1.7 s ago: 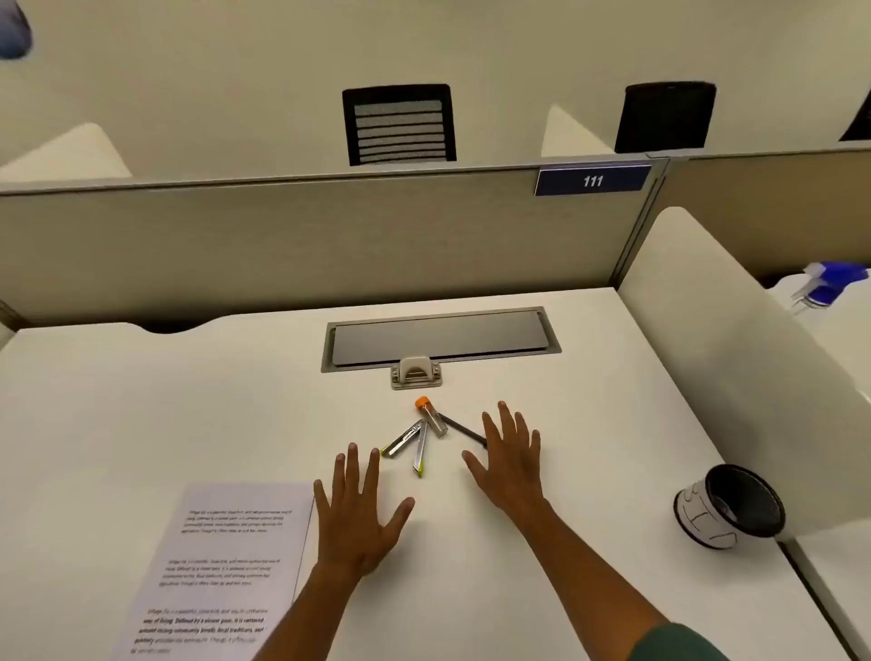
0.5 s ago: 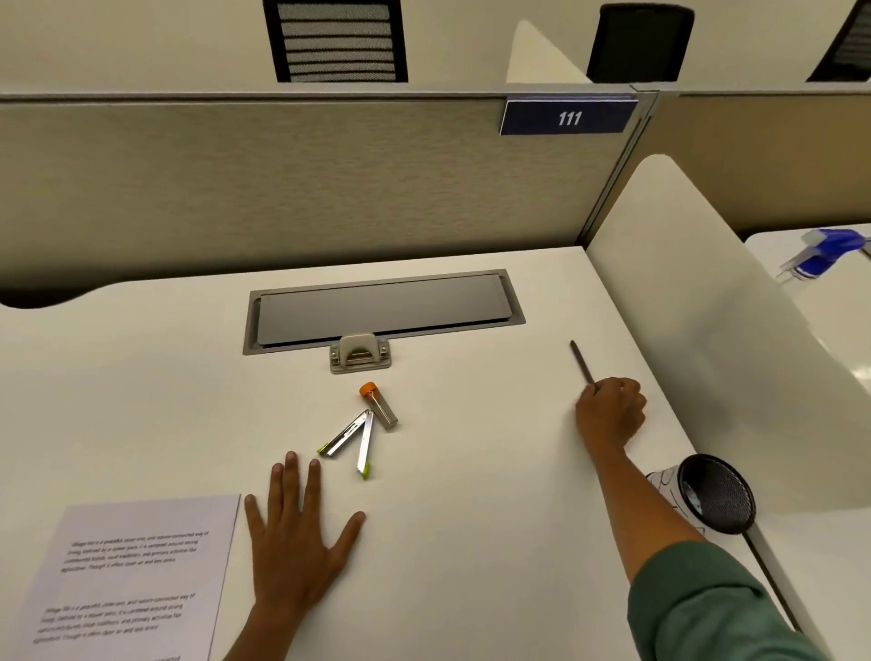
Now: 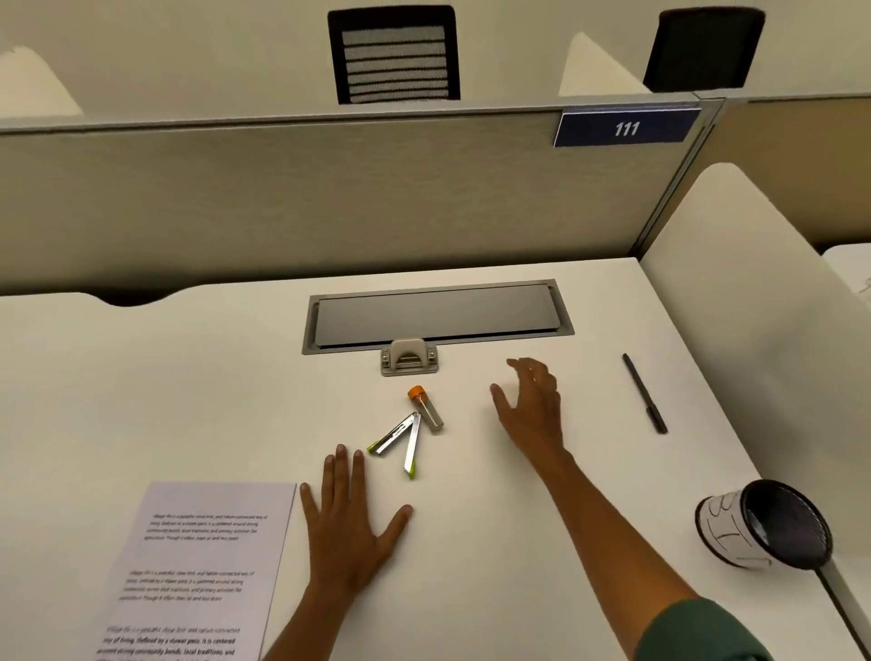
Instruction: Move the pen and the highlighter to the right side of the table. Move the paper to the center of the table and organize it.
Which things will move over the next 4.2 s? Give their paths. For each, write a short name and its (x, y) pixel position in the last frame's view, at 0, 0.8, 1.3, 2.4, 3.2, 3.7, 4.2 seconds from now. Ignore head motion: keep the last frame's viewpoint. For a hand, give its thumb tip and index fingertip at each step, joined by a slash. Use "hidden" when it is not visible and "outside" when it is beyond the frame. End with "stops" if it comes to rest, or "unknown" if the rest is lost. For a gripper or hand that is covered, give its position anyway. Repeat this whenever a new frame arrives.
small tube with orange cap: (426, 409) (440, 403) (576, 386) (677, 393) stops
silver stapler with green tips: (403, 439) (407, 432) (492, 404) (616, 390) (605, 393) stops
left hand: (404, 506)/(357, 455) (403, 466)/(399, 439) (488, 424)/(484, 395) (616, 418)/(605, 375) (534, 421)/(498, 352) (411, 474)/(370, 398) (194, 564)/(170, 471)
right hand: (495, 389)/(510, 365) (449, 417)/(447, 398) (579, 406)/(583, 387) (672, 408)/(690, 394) (571, 396)/(617, 356) (437, 435)/(483, 379) (266, 513)/(326, 446)

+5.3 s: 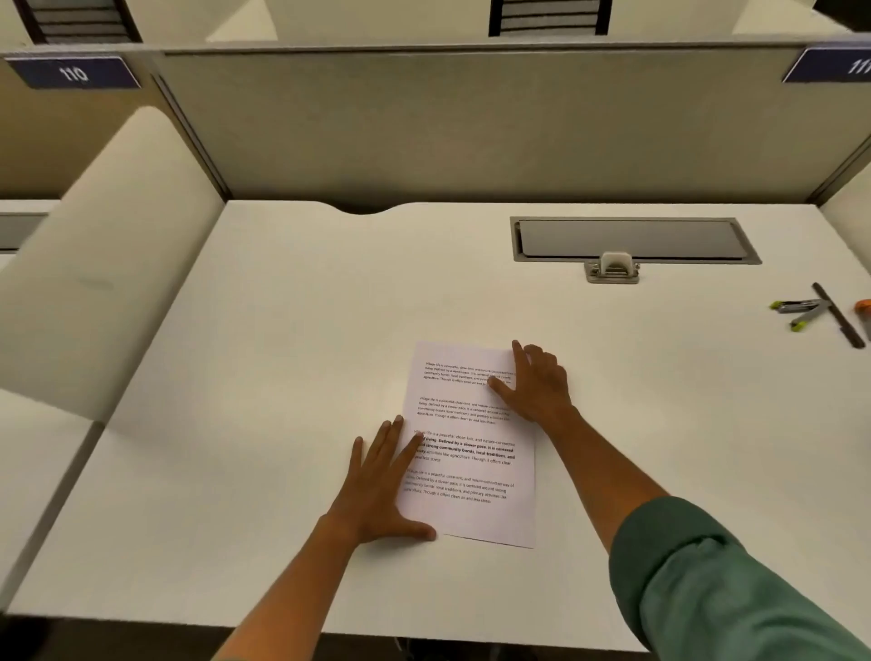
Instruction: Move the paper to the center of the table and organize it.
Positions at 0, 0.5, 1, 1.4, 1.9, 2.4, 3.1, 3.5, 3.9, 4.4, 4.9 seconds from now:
printed sheet of paper: (467, 440) (467, 441) (465, 438) (466, 428) (484, 388) (514, 374) (539, 387) stops
left hand: (438, 535)/(416, 430) (442, 529)/(419, 428) (441, 529)/(419, 428) (429, 448)/(393, 400) (387, 389)/(374, 393) (459, 422)/(456, 402) (494, 418)/(453, 376) (478, 462)/(463, 408) (470, 446)/(469, 423) (475, 448)/(472, 424) (469, 443)/(471, 424)
right hand: (491, 377)/(520, 342) (490, 370)/(518, 355) (529, 358)/(521, 353) (549, 372)/(541, 373) (582, 390)/(578, 383) (620, 401)/(614, 387) (628, 436)/(651, 403) (633, 453)/(636, 411) (633, 454)/(647, 404) (626, 455)/(645, 405) (623, 452)/(640, 411)

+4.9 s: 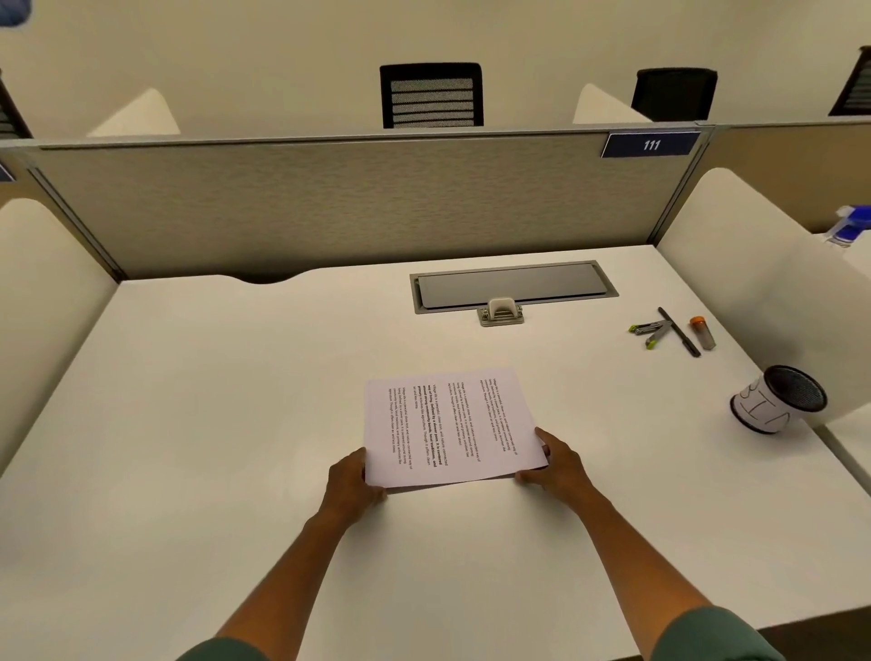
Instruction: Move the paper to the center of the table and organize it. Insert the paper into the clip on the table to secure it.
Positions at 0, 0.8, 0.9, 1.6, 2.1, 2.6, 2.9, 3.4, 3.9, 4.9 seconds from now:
printed sheet of paper: (452, 427) (452, 424) (452, 424) (450, 423) (449, 428) (451, 430) (454, 427) (483, 414) (528, 387) (522, 362)
left hand: (378, 495)/(377, 476) (382, 492)/(377, 467) (382, 493)/(378, 467) (389, 464)/(378, 454) (373, 465)/(365, 457) (372, 464)/(365, 455) (372, 463)/(365, 456) (403, 447)/(395, 441) (458, 417)/(452, 413) (459, 391)/(452, 387)
right hand: (519, 479)/(531, 437) (514, 480)/(525, 444) (515, 479)/(525, 446) (515, 447)/(526, 442) (540, 456)/(537, 453) (538, 462)/(539, 460) (545, 465)/(545, 464) (573, 454)/(574, 452) (607, 413)/(605, 411) (596, 381)/(594, 381)

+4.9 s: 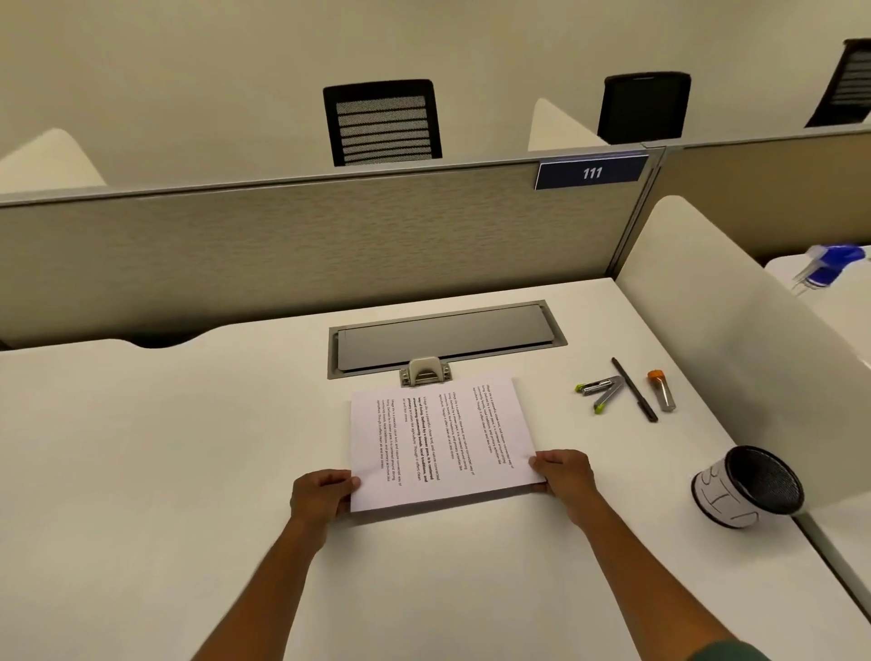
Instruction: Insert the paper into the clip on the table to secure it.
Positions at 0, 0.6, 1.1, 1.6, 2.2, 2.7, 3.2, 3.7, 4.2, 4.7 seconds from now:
left hand: (360, 485)/(353, 479) (356, 477)/(351, 473) (355, 476)/(353, 472) (355, 468)/(352, 463) (357, 466)/(350, 462) (356, 467)/(349, 460) (353, 468)/(349, 457) (353, 469)/(348, 460) (345, 453)/(333, 447) (396, 458)/(365, 413)
right hand: (530, 462)/(529, 460) (526, 456)/(527, 456) (527, 453)/(527, 453) (524, 447)/(525, 447) (524, 444)/(523, 440) (523, 442)/(522, 434) (528, 451)/(523, 436) (528, 447)/(522, 433) (517, 438)/(530, 421) (483, 449)/(504, 409)

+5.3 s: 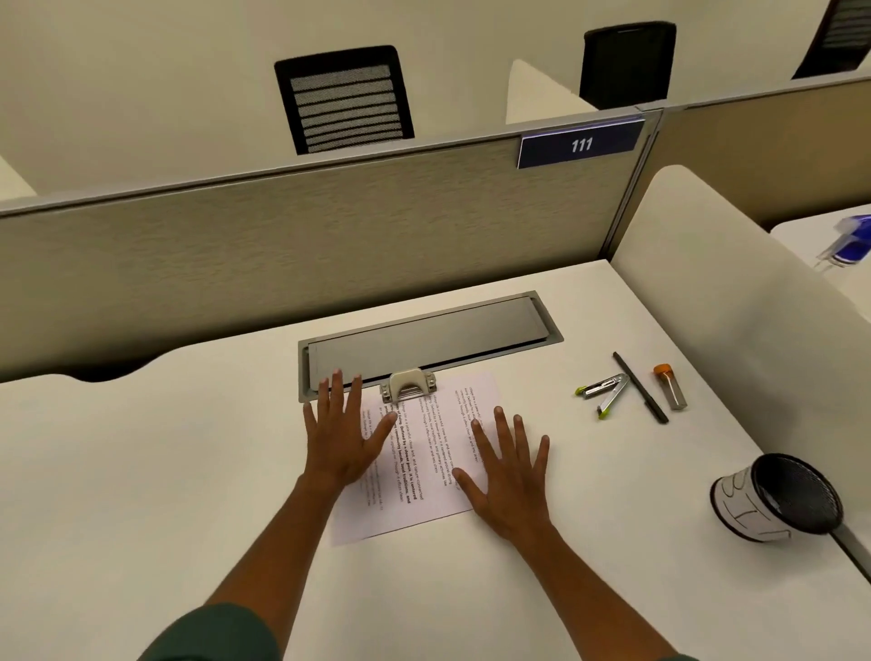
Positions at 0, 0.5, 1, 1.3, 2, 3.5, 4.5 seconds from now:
left hand: (392, 415)/(357, 374) (423, 356)/(398, 322) (436, 342)/(412, 312) (440, 343)/(414, 313) (441, 347)/(416, 320) (439, 346)/(413, 316) (437, 337)/(417, 324)
right hand: (457, 470)/(479, 423) (394, 497)/(413, 450) stops

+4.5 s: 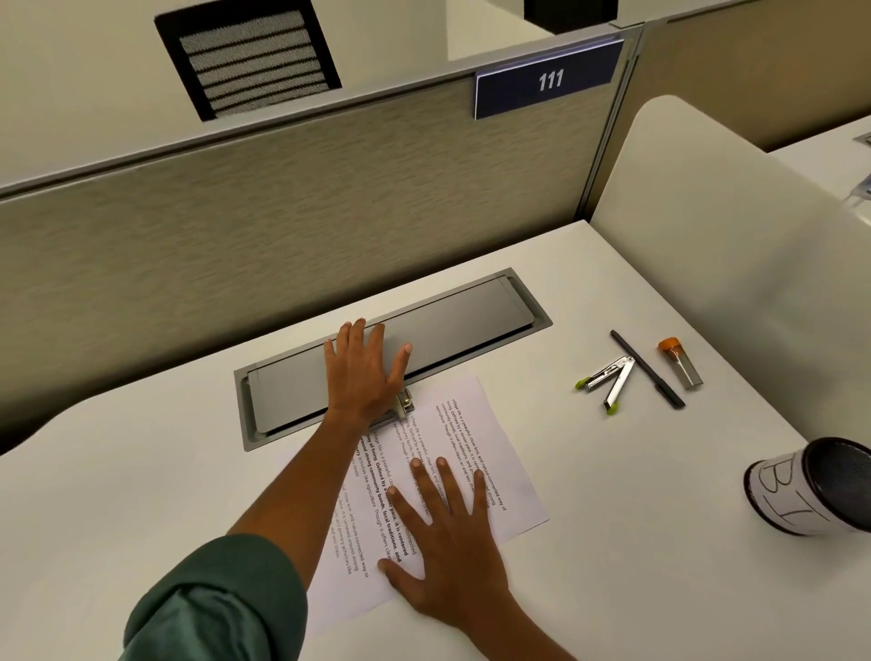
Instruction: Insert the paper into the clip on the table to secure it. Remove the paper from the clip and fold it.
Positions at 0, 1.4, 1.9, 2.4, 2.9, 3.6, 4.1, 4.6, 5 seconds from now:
printed sheet of paper: (415, 496) (403, 497) (405, 500) (411, 518) (436, 577) outside outside outside outside
left hand: (404, 346)/(379, 330) (370, 444)/(340, 433) (367, 437)/(342, 433) (364, 451)/(347, 449) (369, 523)/(353, 529) outside outside outside outside
right hand: (378, 560)/(393, 485) (395, 430)/(410, 386) (402, 420)/(413, 390) (407, 432)/(424, 406) (410, 475)/(429, 479) (485, 637)/(513, 581) outside outside outside

